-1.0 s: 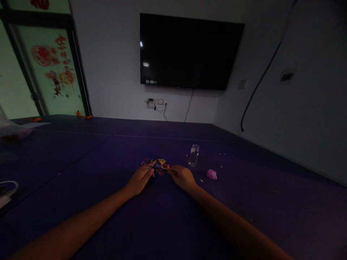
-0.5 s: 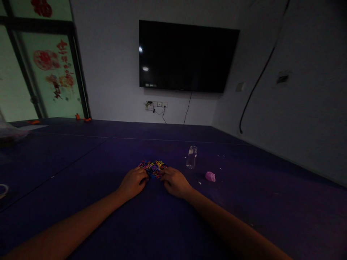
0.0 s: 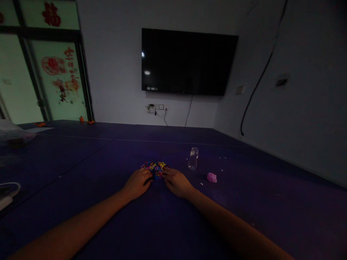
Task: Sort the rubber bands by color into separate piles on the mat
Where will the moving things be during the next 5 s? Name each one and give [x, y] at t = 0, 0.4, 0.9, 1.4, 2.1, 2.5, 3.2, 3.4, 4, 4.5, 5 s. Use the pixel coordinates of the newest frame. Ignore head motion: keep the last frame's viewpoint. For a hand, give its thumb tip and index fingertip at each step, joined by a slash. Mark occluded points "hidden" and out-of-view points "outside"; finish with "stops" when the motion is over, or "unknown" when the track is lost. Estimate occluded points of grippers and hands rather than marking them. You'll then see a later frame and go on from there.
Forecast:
left hand: [151, 180]/[154, 180] [151, 180]/[152, 181] [151, 180]/[155, 181] [152, 181]/[157, 178] [152, 181]/[158, 174] [152, 182]/[160, 175] [147, 177]/[150, 174] [150, 178]/[151, 180] [151, 182]/[154, 182] [149, 178]/[155, 178] [147, 175]/[154, 173]
right hand: [166, 181]/[159, 179] [166, 181]/[159, 180] [165, 178]/[160, 176] [165, 177]/[159, 175] [163, 180]/[157, 175] [163, 180]/[157, 176] [156, 205]/[155, 207] [162, 185]/[159, 187] [163, 179]/[160, 182] [163, 180]/[158, 179] [164, 178]/[158, 176]

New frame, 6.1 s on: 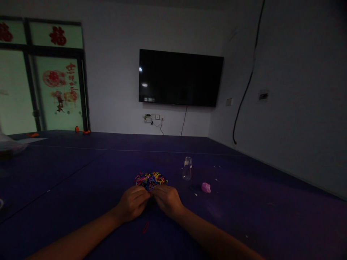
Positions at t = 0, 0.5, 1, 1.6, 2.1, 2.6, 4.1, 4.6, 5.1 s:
red rubber band: [151, 194] hidden hidden hidden hidden [142, 230] stops
red rubber band: hidden hidden hidden hidden hidden [139, 182] [143, 223] stops
left hand: [147, 198]/[152, 198] [137, 182]/[140, 181] [139, 183]/[143, 181] [140, 184]/[145, 181] [140, 185]/[145, 181] [139, 181]/[145, 179] [139, 227]/[144, 222] [139, 229]/[144, 222] [144, 218]/[144, 216]
right hand: [154, 194]/[149, 194] [138, 236]/[145, 231] [140, 231]/[147, 229] [141, 235]/[145, 230] [137, 234]/[144, 231] [170, 183]/[165, 182] [169, 189]/[161, 187] [168, 187]/[160, 183] [167, 187]/[160, 182]

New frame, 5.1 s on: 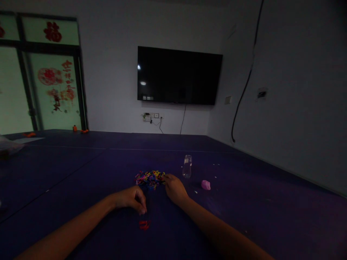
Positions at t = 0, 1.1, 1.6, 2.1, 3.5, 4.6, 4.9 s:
left hand: [145, 216]/[145, 214] [143, 189]/[147, 188] [144, 189]/[147, 189] [144, 189]/[149, 187] [143, 189]/[149, 179] [149, 194]/[152, 185] [148, 193]/[151, 184]
right hand: [167, 185]/[160, 180] [165, 186]/[160, 185] [166, 184]/[161, 181] [163, 185]/[157, 181] [164, 184]/[157, 179] [160, 191]/[151, 186] [161, 190]/[154, 185]

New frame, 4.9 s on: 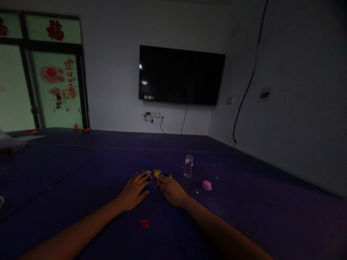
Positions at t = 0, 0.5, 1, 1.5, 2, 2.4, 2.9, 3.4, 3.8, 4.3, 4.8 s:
red rubber band: hidden hidden hidden hidden hidden [158, 182] [161, 183] [148, 215] [144, 220] stops
left hand: [148, 192]/[152, 183] [150, 194]/[154, 186] [150, 194]/[154, 184] [149, 193]/[154, 180] [150, 193]/[157, 179] [149, 194]/[159, 183] [149, 195]/[161, 187] [147, 186]/[149, 187] stops
right hand: [161, 190]/[154, 185] [161, 189]/[154, 187] [161, 188]/[154, 185] [162, 186]/[155, 180] [161, 181]/[155, 178] [158, 184]/[155, 186] [159, 182]/[159, 189] [148, 216]/[148, 215] [146, 222]/[147, 221] [148, 207]/[143, 206] [143, 220]/[142, 208]

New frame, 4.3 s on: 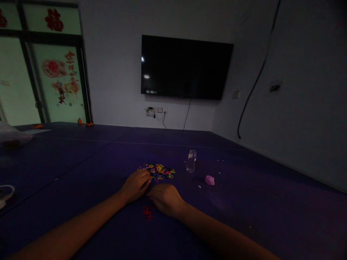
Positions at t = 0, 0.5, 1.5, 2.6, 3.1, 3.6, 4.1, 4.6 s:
right hand: [151, 200]/[146, 198] [146, 211]/[145, 200] [174, 177]/[165, 175] [173, 177]/[165, 172] [173, 176]/[168, 170] [173, 176]/[167, 174] [167, 178]/[160, 177] [167, 179]/[161, 172]

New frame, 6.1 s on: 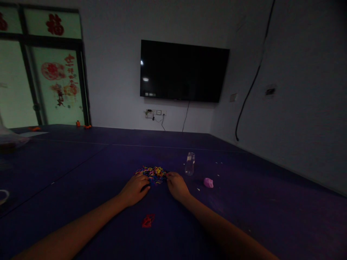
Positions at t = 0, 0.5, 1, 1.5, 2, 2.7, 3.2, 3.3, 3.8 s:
red rubber band: hidden hidden hidden hidden hidden hidden [155, 181] [154, 183] [150, 215]
left hand: [149, 187]/[151, 188] [149, 188]/[155, 184] [149, 190]/[156, 184] [149, 189]/[156, 182] [149, 189]/[157, 185] [150, 189]/[157, 187] [150, 189]/[156, 188] [150, 189]/[155, 190] [149, 185]/[151, 188]
right hand: [169, 180]/[164, 179] [161, 186]/[153, 184] [161, 188]/[152, 184] [162, 184]/[155, 181] [161, 187]/[152, 183] [160, 187]/[152, 184] [160, 188]/[152, 183] [160, 190]/[151, 185] [154, 214]/[151, 219]

